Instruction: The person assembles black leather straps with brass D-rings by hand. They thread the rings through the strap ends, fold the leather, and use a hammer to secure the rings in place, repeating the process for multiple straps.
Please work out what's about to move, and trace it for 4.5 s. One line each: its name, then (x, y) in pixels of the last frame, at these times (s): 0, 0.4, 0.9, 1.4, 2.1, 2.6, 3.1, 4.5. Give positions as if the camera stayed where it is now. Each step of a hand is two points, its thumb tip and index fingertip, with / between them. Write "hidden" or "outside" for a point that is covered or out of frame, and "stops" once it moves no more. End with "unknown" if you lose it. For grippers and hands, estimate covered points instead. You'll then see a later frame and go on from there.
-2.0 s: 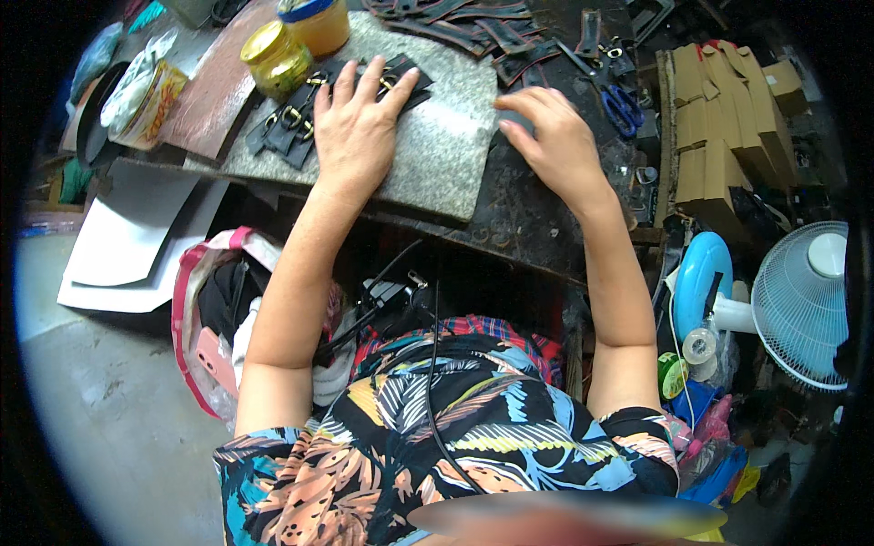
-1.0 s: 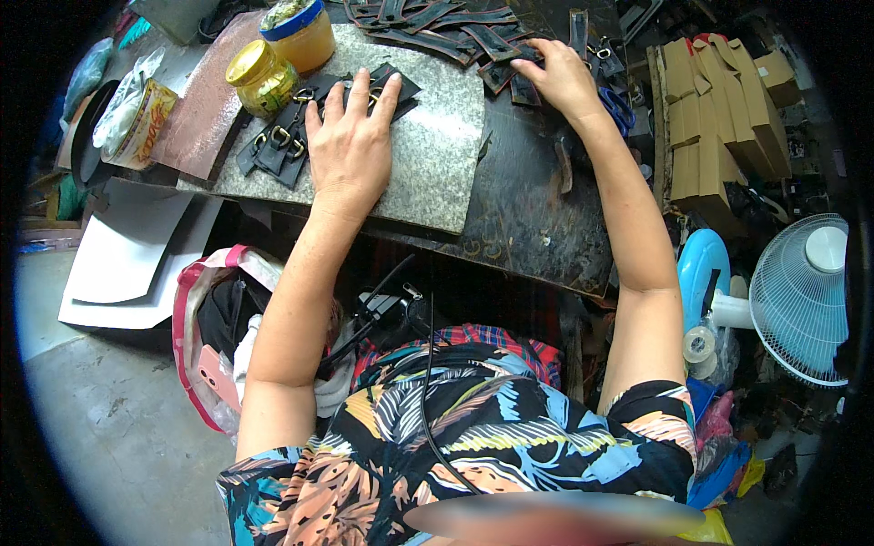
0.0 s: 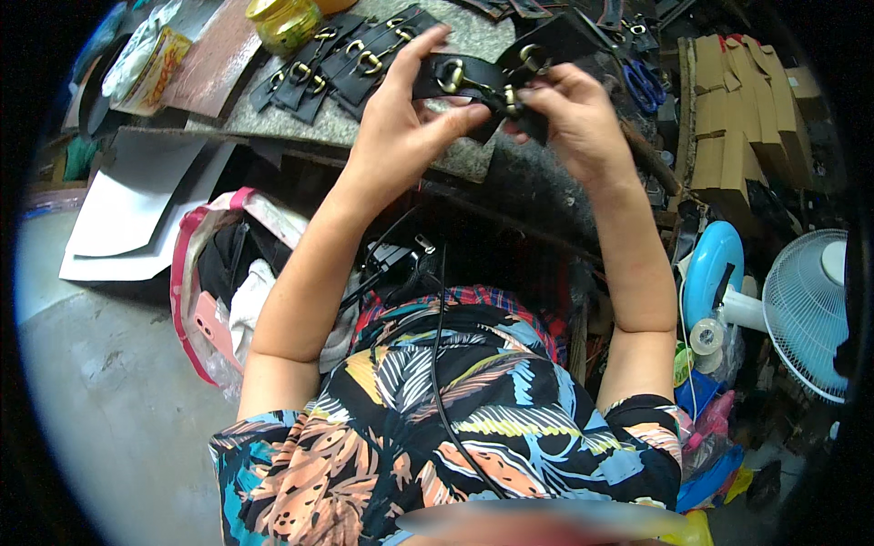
black leather strap with brass rings: (478, 85) (464, 113) (459, 118) (411, 111) (388, 110) stops
black leather strap with brass rings: (526, 66) (483, 85) (483, 85) (480, 102) (479, 109) (456, 120) (488, 110) (489, 108)
left hand: (475, 110)/(454, 40) (407, 139)/(413, 93) (413, 136)/(404, 117) (392, 144)/(382, 120) (455, 156)/(454, 119) (425, 150)/(432, 106) (488, 123)/(480, 92) (484, 123)/(481, 105)
right hand: (521, 89)/(511, 71) (512, 82)/(515, 48) (526, 86)/(517, 52) (501, 79)/(489, 58) (517, 80)/(505, 57) (517, 103)/(498, 78) (523, 85)/(507, 69) (492, 98)/(507, 106)

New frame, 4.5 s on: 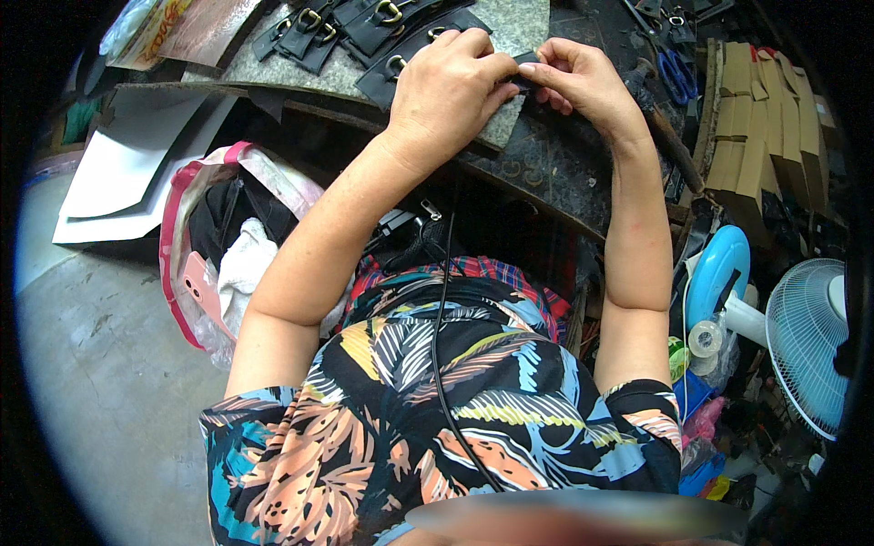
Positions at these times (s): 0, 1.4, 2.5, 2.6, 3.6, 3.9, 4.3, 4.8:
black leather strap with brass rings: (516, 72) (455, 93) (445, 95) (444, 94) (464, 94) (471, 89) (466, 99) (470, 91)
left hand: (508, 88)/(507, 69) (423, 109)/(420, 91) (418, 95)/(408, 56) (409, 100)/(406, 63) (428, 114)/(422, 105) (436, 98)/(443, 73) (445, 92)/(447, 91) (440, 74)/(436, 86)
right hand: (519, 63)/(533, 74) (445, 117)/(458, 87) (447, 111)/(446, 94) (450, 107)/(449, 90) (462, 97)/(453, 66) (464, 94)/(460, 71) (464, 103)/(460, 87) (461, 96)/(455, 80)

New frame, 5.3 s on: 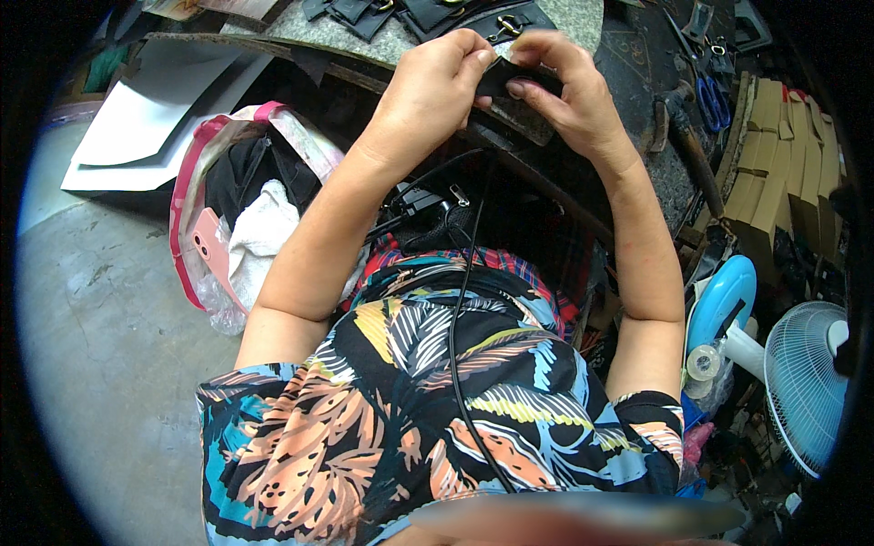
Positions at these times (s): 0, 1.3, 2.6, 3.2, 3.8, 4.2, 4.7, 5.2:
black leather strap with brass rings: (490, 30) (490, 30) (488, 35) (525, 39) (542, 43) (549, 41) (554, 35) (554, 44)
black leather strap with brass rings: (516, 79) (536, 92) (523, 85) stops
left hand: (493, 53)/(493, 61) (468, 98)/(488, 80) (449, 64)/(455, 47) (510, 48)/(510, 33) (509, 49)/(536, 36) (537, 51)/(549, 19) (554, 35)/(540, 22) (548, 32)/(538, 25)
right hand: (510, 86)/(509, 48) (571, 54)/(561, 32) (545, 27)/outside (538, 48)/(534, 17) (597, 37)/(593, 27) (571, 36)/(564, 20) (566, 46)/(555, 28) (556, 43)/(551, 34)

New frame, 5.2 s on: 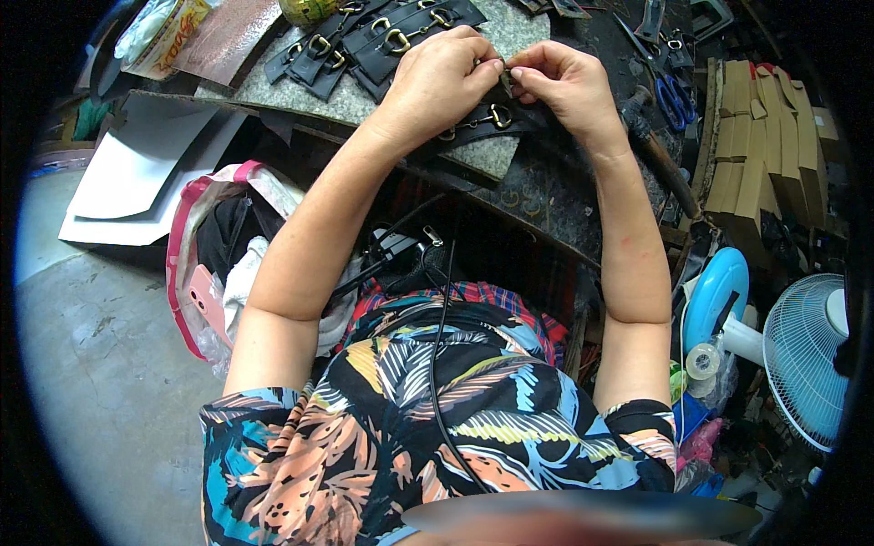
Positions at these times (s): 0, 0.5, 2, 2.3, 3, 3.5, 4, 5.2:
black leather strap with brass rings: (500, 76) (485, 70) (490, 78) (493, 74) (461, 80) (483, 76) stops
left hand: (496, 64)/(487, 58) (491, 78)/(494, 49) (490, 83)/(495, 64) (491, 81)/(498, 62) (405, 85)/(414, 63) (408, 110)/(421, 93) (425, 95)/(422, 75) (432, 99)/(430, 75)
right hand: (506, 73)/(500, 65) (523, 66)/(515, 55) (511, 75)/(521, 62) (509, 66)/(518, 55) (509, 65)/(518, 51) (526, 61)/(525, 47) (495, 70)/(487, 56) (525, 75)/(523, 55)

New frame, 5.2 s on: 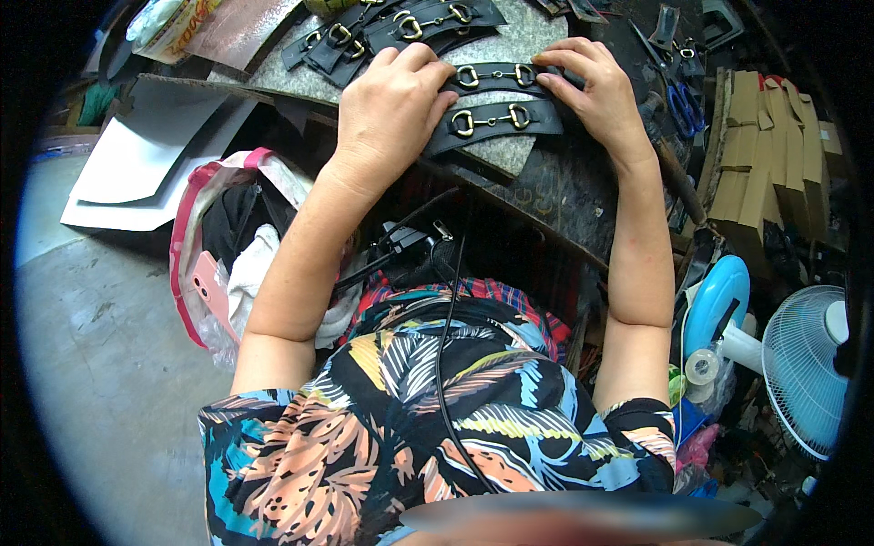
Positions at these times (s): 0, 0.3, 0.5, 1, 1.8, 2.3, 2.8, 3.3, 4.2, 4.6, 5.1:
claw hammer with wooden handle: (669, 161) (669, 161) (669, 161) (669, 161) (664, 149) (671, 166) (671, 166) (654, 153) (621, 150) (634, 152) (598, 114)
black leather strap with brass rings: (496, 75) (491, 77) (492, 77) (493, 77) (495, 78) (513, 78) (522, 81) (495, 80) stops
left hand: (449, 94)/(448, 70) (441, 93)/(441, 71) (440, 92)/(442, 75) (434, 95)/(464, 67) (436, 96)/(447, 76) (503, 78)/(511, 56) (513, 82)/(518, 62) (443, 133)/(440, 115) (482, 133)/(486, 123) (479, 136)/(491, 115) (475, 138)/(491, 115)
right hand: (540, 76)/(540, 56) (539, 77)/(535, 57) (539, 76)/(535, 58) (541, 75)/(536, 59) (654, 161)/(669, 143) (576, 100)/(576, 82) (545, 77)/(545, 62) (627, 135)/(632, 110) (607, 175)/(621, 140) (636, 179)/(652, 147) (604, 133)/(617, 99)

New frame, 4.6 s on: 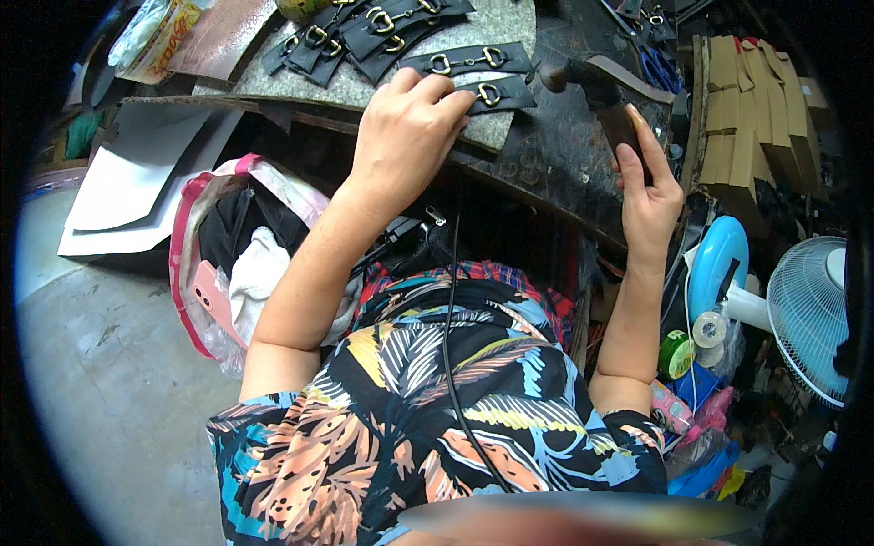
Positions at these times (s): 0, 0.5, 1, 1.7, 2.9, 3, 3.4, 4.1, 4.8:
claw hammer with wooden handle: (612, 116) (571, 82) (558, 66) (443, 82) (474, 132) (511, 141) (623, 126) (648, 143) (648, 143)
black leather strap with brass rings: (475, 97) (473, 97) (464, 100) (464, 100) (464, 100) (464, 100) (488, 95) (465, 99) (490, 68)
left hand: (459, 118)/(468, 97) (455, 120)/(468, 97) (407, 110)/(399, 96) (364, 61)/(369, 42) (362, 108)/(366, 94) (379, 105)/(385, 91) (472, 110)/(488, 90) (429, 110)/(425, 80) (479, 95)/(477, 49)
right hand: (617, 143)/(629, 110) (580, 102)/(589, 68) (572, 90)/(576, 56) (485, 96)/(479, 56) (497, 155)/(498, 114) (531, 161)/(535, 122) (630, 148)/(639, 128) (524, 82)/(543, 83) (518, 69)/(521, 41)

